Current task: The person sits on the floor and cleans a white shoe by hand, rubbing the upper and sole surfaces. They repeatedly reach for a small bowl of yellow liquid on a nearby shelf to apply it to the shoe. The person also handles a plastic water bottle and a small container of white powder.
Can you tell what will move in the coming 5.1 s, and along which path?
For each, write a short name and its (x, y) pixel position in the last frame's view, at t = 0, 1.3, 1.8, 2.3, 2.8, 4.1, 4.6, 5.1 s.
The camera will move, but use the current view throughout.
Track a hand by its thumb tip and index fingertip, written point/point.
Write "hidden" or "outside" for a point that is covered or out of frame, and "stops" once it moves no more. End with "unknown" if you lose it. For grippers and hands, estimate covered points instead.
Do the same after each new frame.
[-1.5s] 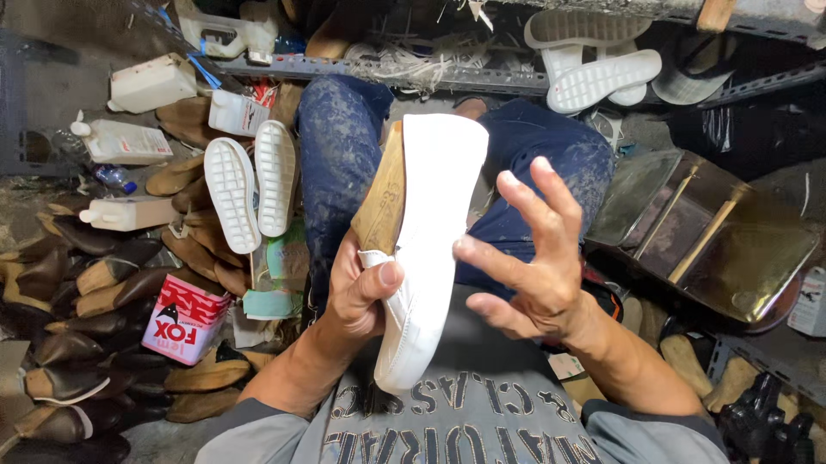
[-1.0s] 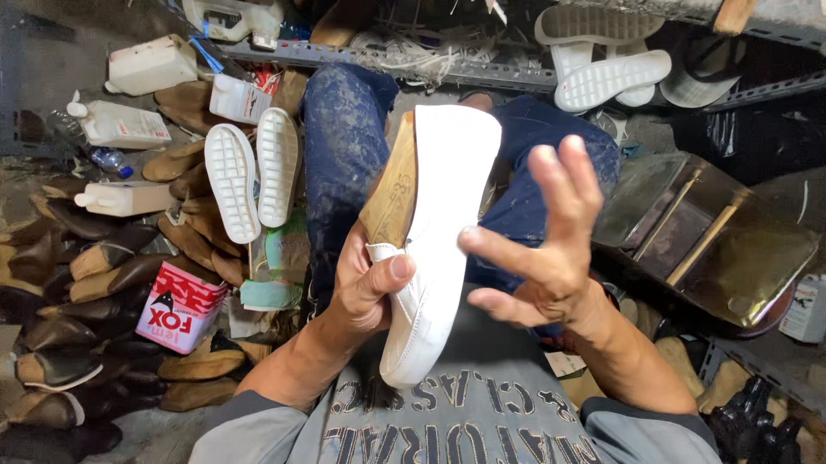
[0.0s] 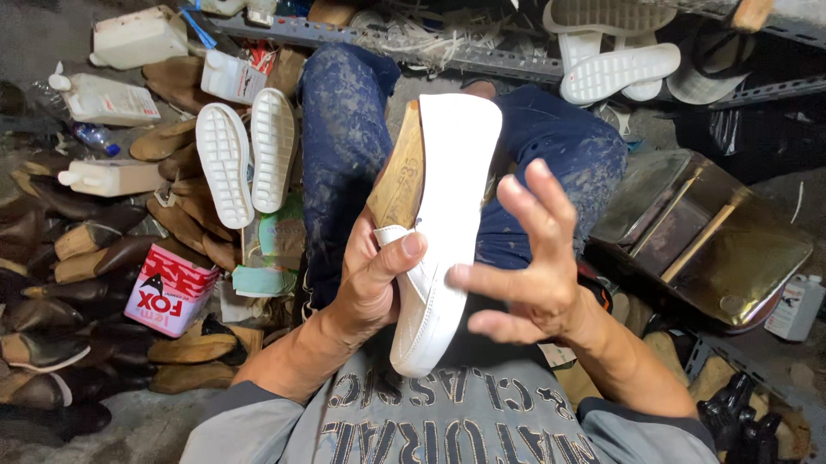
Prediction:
white shoe on wooden last: (436, 226) (423, 216) (429, 217) (433, 218) (438, 229) (447, 235) stops
left hand: (418, 244)/(417, 178) (411, 204)/(413, 174) (418, 198)/(417, 171) (418, 188)/(415, 168) (416, 189)/(417, 193) (418, 196)/(419, 213) (422, 199)/(427, 210) (434, 200)/(422, 190)
right hand: (476, 330)/(453, 282) (463, 350)/(452, 313) (474, 356)/(448, 324) (475, 316)/(460, 266) (468, 325)/(451, 301) (464, 305)/(459, 301) (498, 326)/(473, 277) (543, 248)/(577, 181)

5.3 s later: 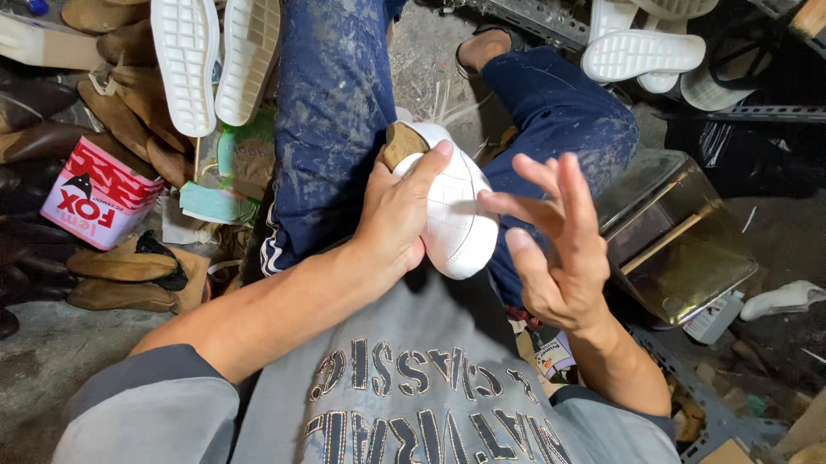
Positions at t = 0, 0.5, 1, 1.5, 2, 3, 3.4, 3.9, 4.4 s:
white shoe on wooden last: (452, 200) (449, 192) (454, 119) (403, 117) (393, 93) (410, 132) (408, 112) (381, 66) (386, 75)
left hand: (445, 151)/(436, 147) (435, 138)/(432, 151) (434, 87)/(461, 96) (367, 78)/(424, 87) (340, 44)/(436, 63) (367, 88)/(449, 92) (372, 56)/(461, 80) (340, 7)/(429, 36) (345, 21)/(428, 43)
right hand: (517, 238)/(572, 171) (482, 300)/(465, 345) (589, 194)/(649, 86) outside outside (443, 202)/(432, 109) (431, 182)/(419, 82) outside outside

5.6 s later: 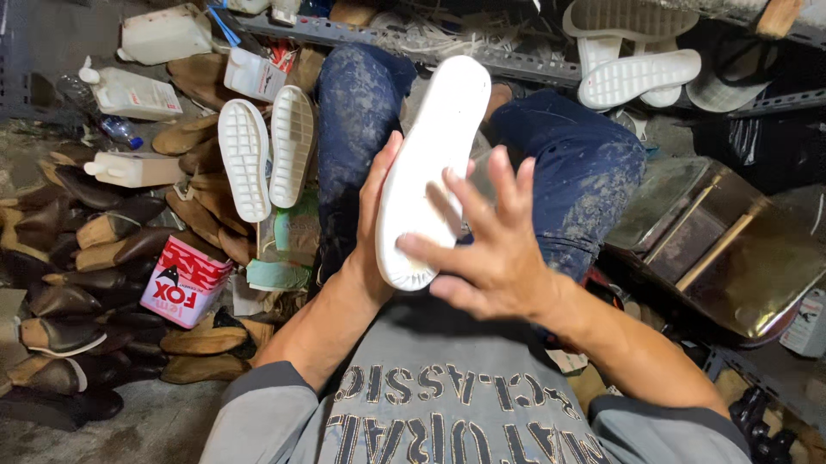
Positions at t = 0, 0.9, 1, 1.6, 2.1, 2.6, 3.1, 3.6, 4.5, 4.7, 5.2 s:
white shoe on wooden last: (431, 173) (439, 197) (437, 205) (396, 196) (378, 180) (390, 186) (394, 185) (385, 147) (392, 136) (390, 132) (387, 108)
left hand: (394, 144)/(464, 162) (403, 176)/(467, 175) (403, 183)/(457, 175) (361, 168)/(427, 168) (342, 150)/(410, 150) (350, 159)/(431, 165) (355, 159)/(426, 160) (344, 121)/(417, 119) (346, 115)/(412, 107) (348, 112)/(411, 109) (340, 93)/(408, 80)
right hand: (438, 295)/(405, 245) (489, 207)/(461, 162) (485, 215)/(453, 154) (523, 74)/(523, 19) outside (495, 128)/(482, 64) (433, 229)/(409, 181) (435, 252)/(407, 216) outside unknown

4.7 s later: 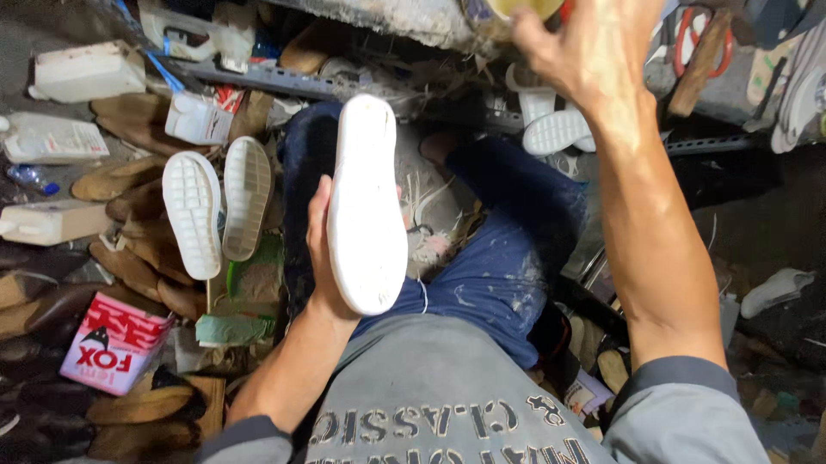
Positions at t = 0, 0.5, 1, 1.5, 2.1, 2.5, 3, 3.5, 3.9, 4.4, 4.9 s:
white shoe on wooden last: (366, 206) (365, 186) (362, 193) (382, 201) (398, 222) (407, 239) (406, 272) (368, 227) (395, 297) (423, 295) (754, 153)
left hand: (324, 190)/(385, 182) (318, 176)/(385, 161) (314, 191)/(373, 171) (337, 198)/(387, 201) (361, 202)/(401, 213) (373, 224)/(419, 224) (376, 261)/(406, 223) (327, 211)/(397, 210) (383, 252)/(441, 303) unknown

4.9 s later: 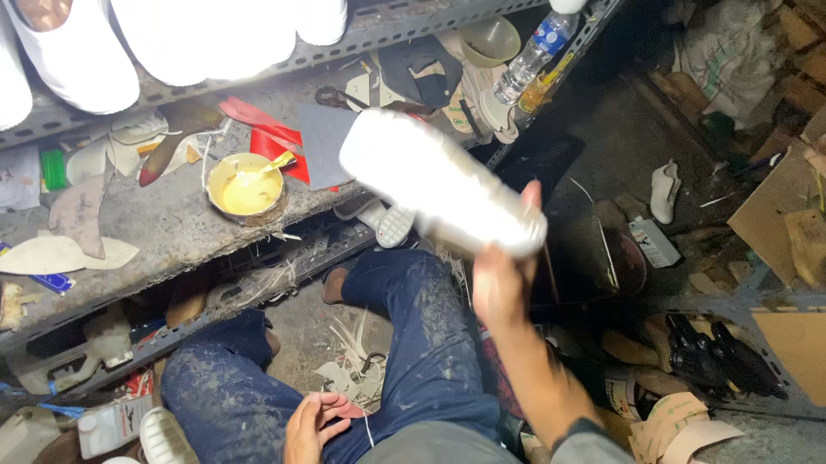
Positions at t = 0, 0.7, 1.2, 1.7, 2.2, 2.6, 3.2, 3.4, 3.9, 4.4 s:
white shoe on wooden last: (439, 183) outside outside outside hidden hidden hidden hidden hidden hidden
white shoe on wooden last: hidden outside outside outside (433, 256) (268, 433) (247, 456) outside outside outside
left hand: (316, 393)/(340, 401) (319, 388)/(345, 385) (317, 390)/(332, 388) (311, 391)/(329, 384) (299, 409)/(302, 322) (213, 447)/(262, 387) outside/(266, 398) outside/(247, 414) outside/(284, 449) outside/(287, 454)
right hand: (497, 241)/(532, 198) outside outside outside (485, 306)/(438, 294) (286, 243)/(266, 193) (278, 223)/(254, 188) (317, 262)/(302, 245) outside/(316, 418) (347, 457)/(317, 436)

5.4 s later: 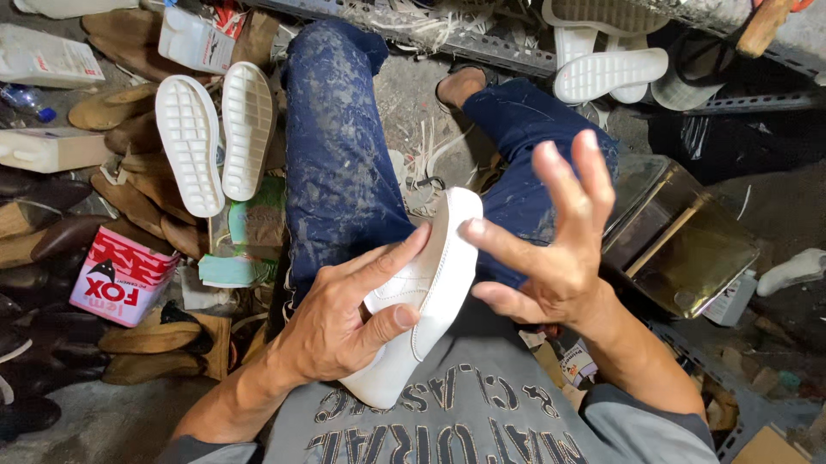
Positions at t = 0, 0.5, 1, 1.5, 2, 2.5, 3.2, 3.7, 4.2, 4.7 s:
white shoe on wooden last: (417, 296) (409, 296) (401, 293) (373, 284) (394, 314) (413, 318) (413, 313) (415, 311) (420, 309) (432, 312)
left hand: (411, 320)/(420, 236) (407, 284)/(410, 217) (400, 264)/(401, 209) (357, 247)/(371, 199) (391, 282)/(398, 218) (410, 299)/(414, 231) (412, 305)/(416, 228) (413, 310)/(421, 232) (417, 311)/(424, 231) (418, 327)/(428, 242)
right hand: (484, 304)/(470, 243) (466, 335)/(448, 304) (524, 190)/(603, 157) outside (466, 344)/(448, 284) (452, 379)/(436, 346) (475, 351)/(452, 301) (496, 318)/(466, 264) (498, 336)/(466, 282) (519, 288)/(483, 228)

